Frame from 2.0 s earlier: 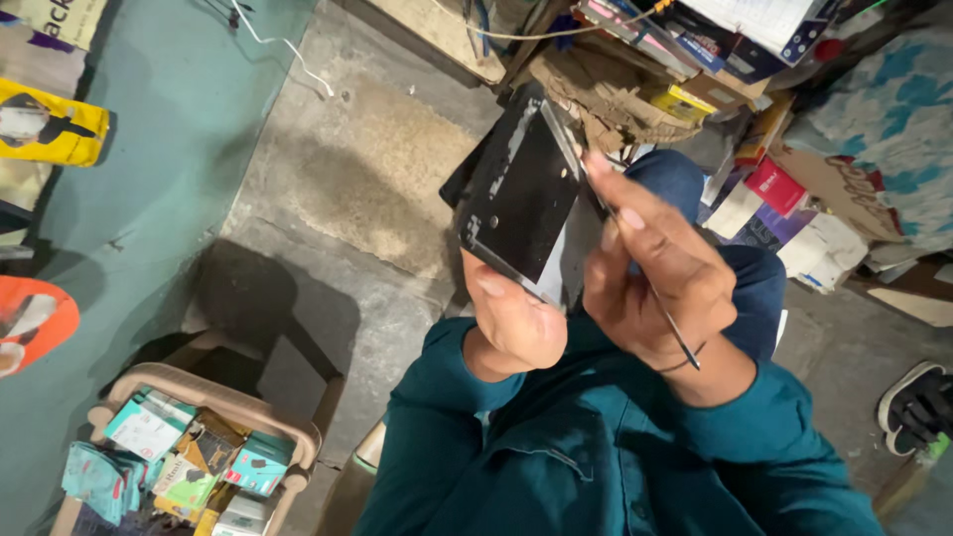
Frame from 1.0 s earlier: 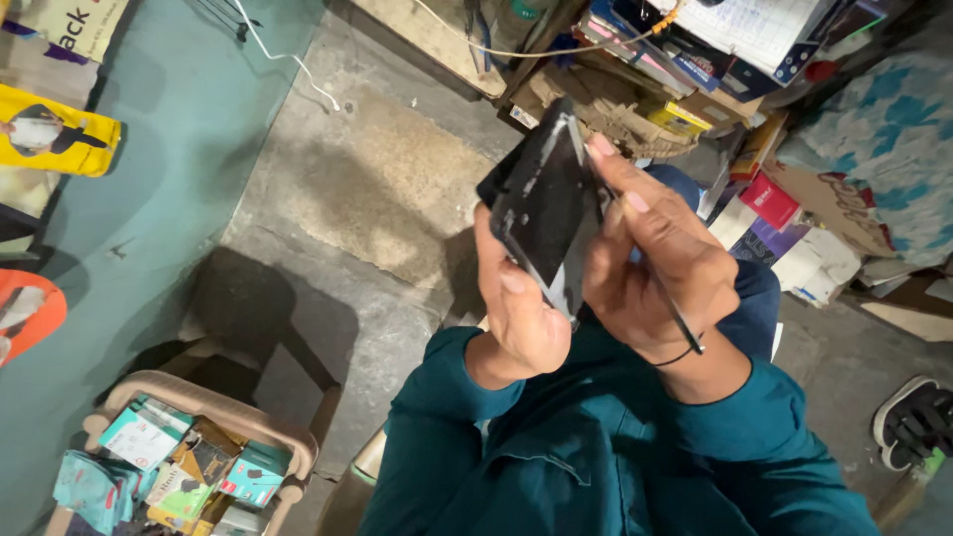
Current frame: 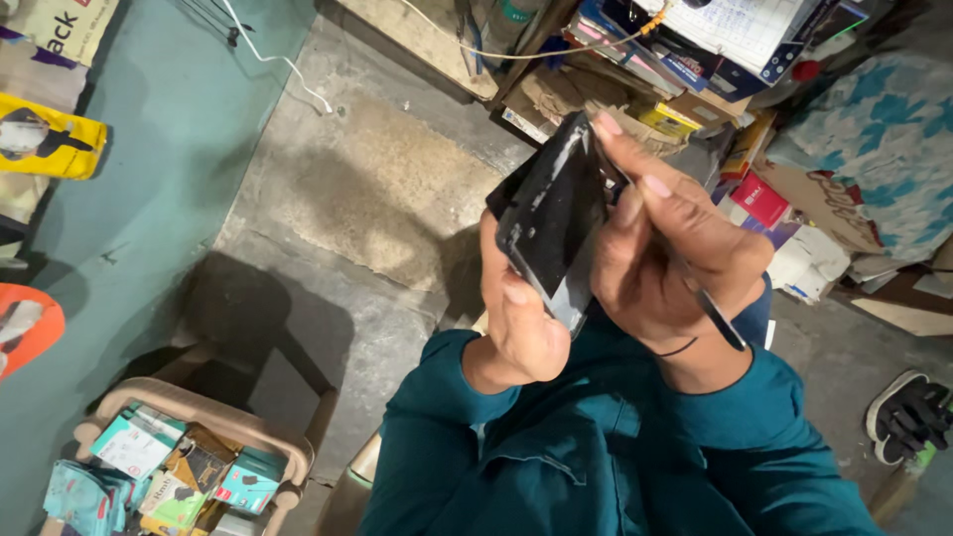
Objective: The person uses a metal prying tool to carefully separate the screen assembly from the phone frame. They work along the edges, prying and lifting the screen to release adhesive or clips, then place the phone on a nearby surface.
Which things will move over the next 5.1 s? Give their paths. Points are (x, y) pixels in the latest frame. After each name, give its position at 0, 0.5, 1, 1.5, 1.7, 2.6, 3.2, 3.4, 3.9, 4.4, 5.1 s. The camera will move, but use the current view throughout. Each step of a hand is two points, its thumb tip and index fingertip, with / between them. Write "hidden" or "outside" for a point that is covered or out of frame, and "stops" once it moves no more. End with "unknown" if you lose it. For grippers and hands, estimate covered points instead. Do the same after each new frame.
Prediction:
black and silver phone frame: (563, 214) (560, 211) (564, 212) (564, 208) (562, 205) (555, 222) (477, 202) (476, 201) (481, 207) (484, 206) (475, 222)
curved metal tweezers (prying tool): (669, 246) (659, 252) (662, 254) (662, 242) (657, 241) (710, 215) (658, 310) (662, 314) (658, 314) (658, 313) (653, 320)
left hand: (515, 274)/(540, 185) (518, 271)/(539, 182) (518, 271)/(540, 185) (533, 275)/(547, 190) (525, 272)/(544, 188) (509, 269)/(541, 184) (403, 269)/(477, 169) (407, 274)/(469, 169) (409, 280)/(478, 180) (415, 277)/(478, 181) (409, 304)/(478, 186)
right hand: (622, 195)/(654, 151) (623, 220)/(663, 194) (625, 221)/(668, 204) (613, 213)/(668, 202) (606, 210)/(667, 190) (700, 204)/(735, 184) (624, 279)/(653, 284) (628, 281)/(639, 269) (623, 283)/(648, 277) (628, 279)/(641, 266) (630, 293)/(642, 269)

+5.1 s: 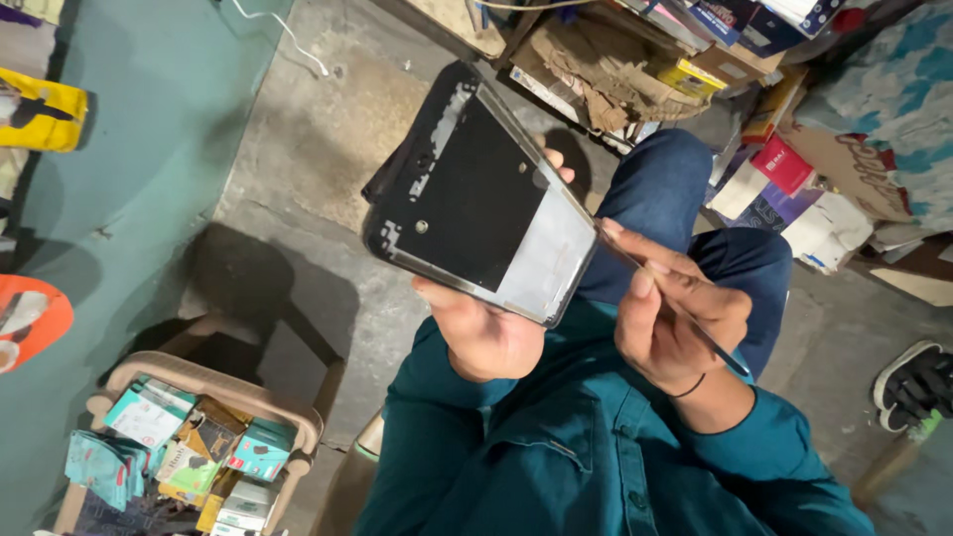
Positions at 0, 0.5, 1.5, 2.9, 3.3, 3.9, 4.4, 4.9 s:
black and silver phone frame: (481, 198) (490, 203) (504, 202) (525, 190) (543, 181) (544, 186) (555, 178) (569, 125)
curved metal tweezers (prying tool): (670, 302) (675, 302) (653, 295) (652, 279) (660, 265) (655, 256) (665, 234) (673, 110)
left hand: (412, 288)/(484, 158) (420, 295)/(493, 154) (471, 262)/(510, 163) (526, 285)/(475, 246) (500, 261)/(506, 162) (514, 268)/(523, 155) (515, 242)/(535, 151) (504, 130)/(550, 75)
right hand: (646, 273)/(660, 247) (647, 268)/(659, 245) (624, 253)/(640, 231) (619, 232)/(636, 207) (625, 224)/(663, 203) (626, 219)/(688, 209) (622, 172)/(685, 158) (654, 75)/(679, 68)

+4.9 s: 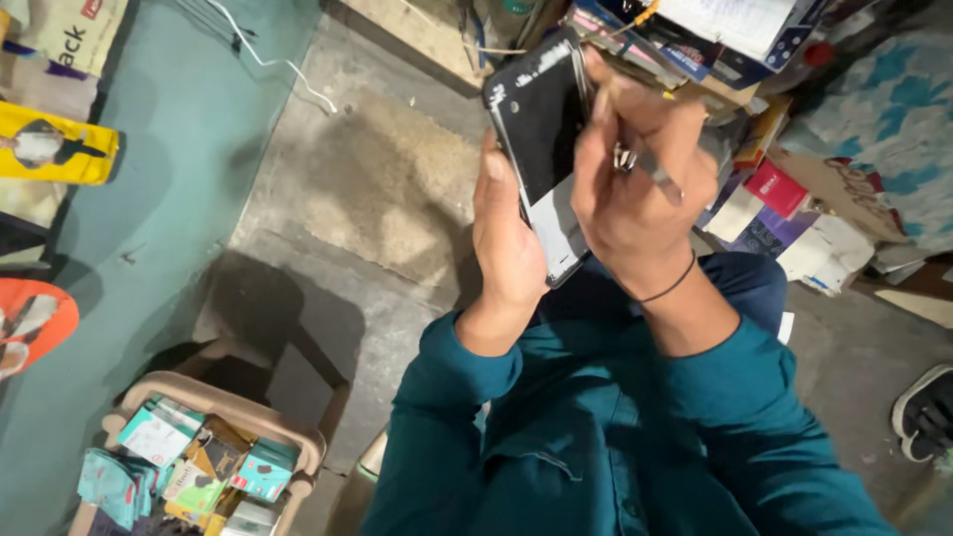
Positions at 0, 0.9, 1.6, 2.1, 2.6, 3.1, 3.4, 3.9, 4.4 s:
black and silver phone frame: (546, 153) (516, 160) (507, 168) (495, 161) (491, 162) (503, 160) (529, 172) (553, 192) (560, 203)
curved metal tweezers (prying tool): (633, 138) (650, 168) (650, 241) (616, 271) (609, 282) (588, 281) (577, 281) (618, 240) (677, 154)
left hand: (486, 159)/(529, 109) (463, 137)/(531, 119) (452, 151)/(521, 126) (438, 147)/(509, 122) (433, 151)/(504, 122) (445, 144)/(512, 122) (480, 144)/(541, 135) (510, 153)/(568, 154) (511, 170)/(564, 157)
right hand: (615, 109)/(634, 102) (644, 150)/(647, 149) (643, 233)/(640, 219) (598, 261)/(607, 256) (599, 269)/(610, 267) (571, 279)/(580, 267) (562, 280)/(567, 272) (600, 237)/(610, 223) (645, 151)/(671, 144)

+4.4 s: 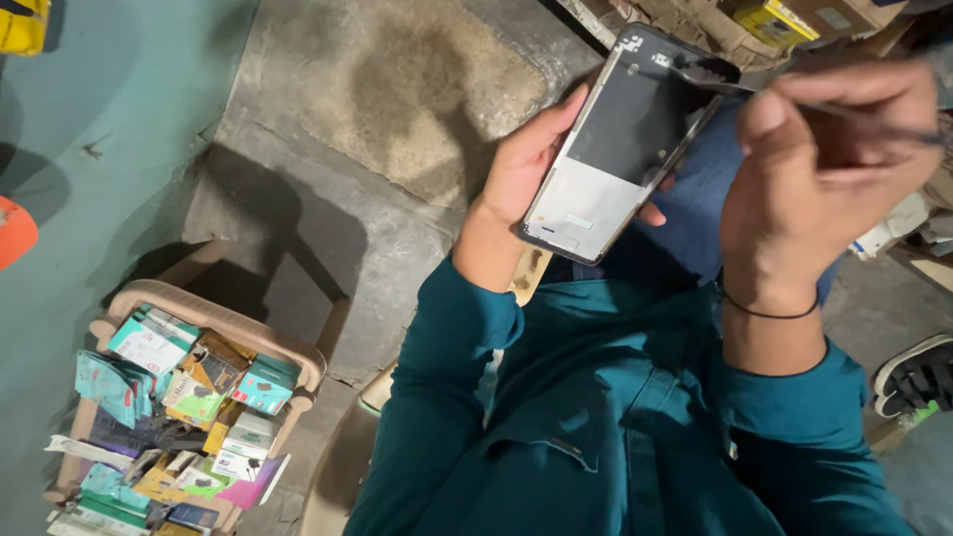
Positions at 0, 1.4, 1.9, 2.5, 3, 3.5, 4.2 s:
black and silver phone frame: (624, 146) (618, 146) (618, 146) (632, 167) (618, 169) stops
curved metal tweezers (prying tool): (812, 106) (799, 66) (784, 60) (818, 117) (730, 122) (726, 114) (722, 116)
left hand: (569, 94)/(641, 85) (571, 106)/(626, 59) (573, 110)/(623, 72) (582, 110)/(655, 72) (577, 108)/(647, 98) (572, 110)/(640, 85) (574, 109)/(644, 86)
right hand: (767, 95)/(805, 89) (753, 49)/(798, 59) (732, 63)/(778, 59) (790, 93)/(810, 73) (741, 123)/(752, 126) (730, 114)/(741, 117) (724, 108)/(740, 113)

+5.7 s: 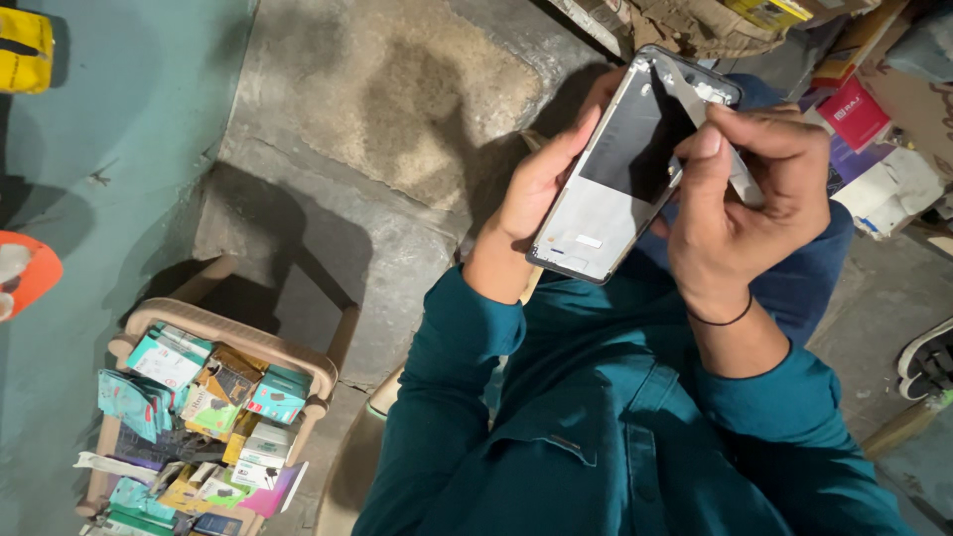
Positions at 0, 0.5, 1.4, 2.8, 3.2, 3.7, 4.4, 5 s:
black and silver phone frame: (628, 167) (629, 167) (630, 165) (620, 152) (622, 151) (617, 143) (611, 135) (603, 133)
curved metal tweezers (prying tool): (706, 125) (709, 126) (694, 141) (643, 183) (656, 169) (636, 193) (602, 238) (587, 266)
left hand: (582, 114)/(628, 77) (583, 116)/(629, 78) (585, 116)/(626, 76) (569, 114)/(606, 72) (565, 107)/(607, 68) (552, 97)/(603, 52) (545, 94)/(611, 51) (544, 90)/(607, 49)
right hand: (714, 127)/(725, 132) (718, 124)/(730, 129) (707, 132)/(719, 136) (663, 168)/(674, 169) (662, 182)/(673, 179) (630, 210)/(640, 212) (600, 248)/(609, 246) (590, 268)/(600, 261)

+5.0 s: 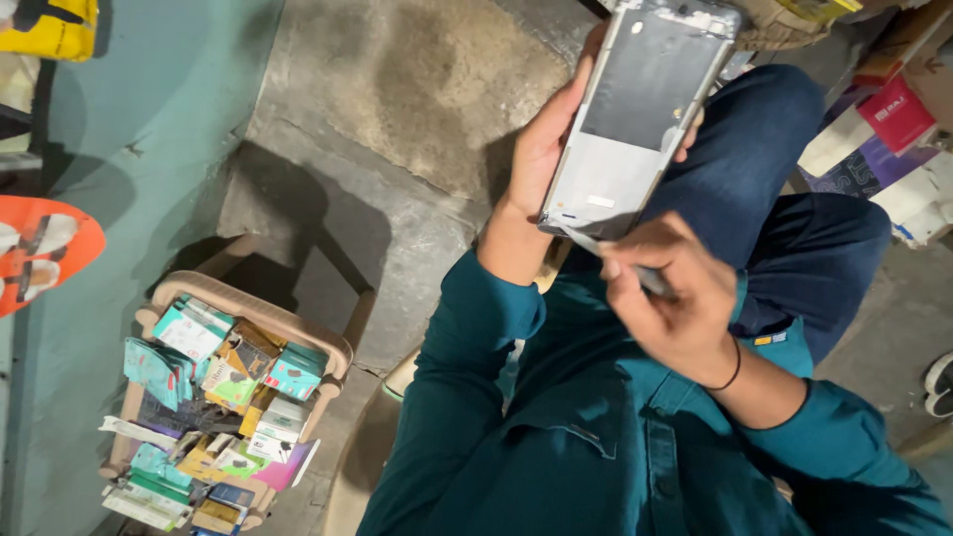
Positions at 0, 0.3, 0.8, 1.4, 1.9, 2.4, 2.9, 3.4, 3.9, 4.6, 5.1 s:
black and silver phone frame: (634, 119) (636, 118) (635, 118) (644, 125) (645, 133) (644, 138) (653, 151) (653, 159) (657, 160) (655, 160) (647, 159)
curved metal tweezers (prying tool): (610, 255) (618, 251) (611, 254) (653, 195) (674, 175) (691, 155) (717, 132) (752, 108) (750, 114) (755, 110) (785, 99)
left hand: (576, 73)/(644, 32) (574, 76)/(634, 24) (575, 72)/(649, 35) (581, 84)/(637, 26) (592, 81)/(646, 53) (589, 87)/(637, 65) (610, 98)/(666, 86) (607, 104)/(667, 72) (612, 112)/(655, 72) (603, 117)/(655, 68) (604, 112)/(661, 63)
right hand: (613, 257)/(624, 250) (613, 252)/(624, 245) (616, 250)/(624, 244) (644, 215)/(650, 206) (674, 183)/(683, 185) (692, 153)/(701, 152) (726, 123)/(737, 118) (766, 108)/(778, 114) (755, 117)/(769, 120) (776, 115)/(750, 94) (821, 93)/(785, 77)

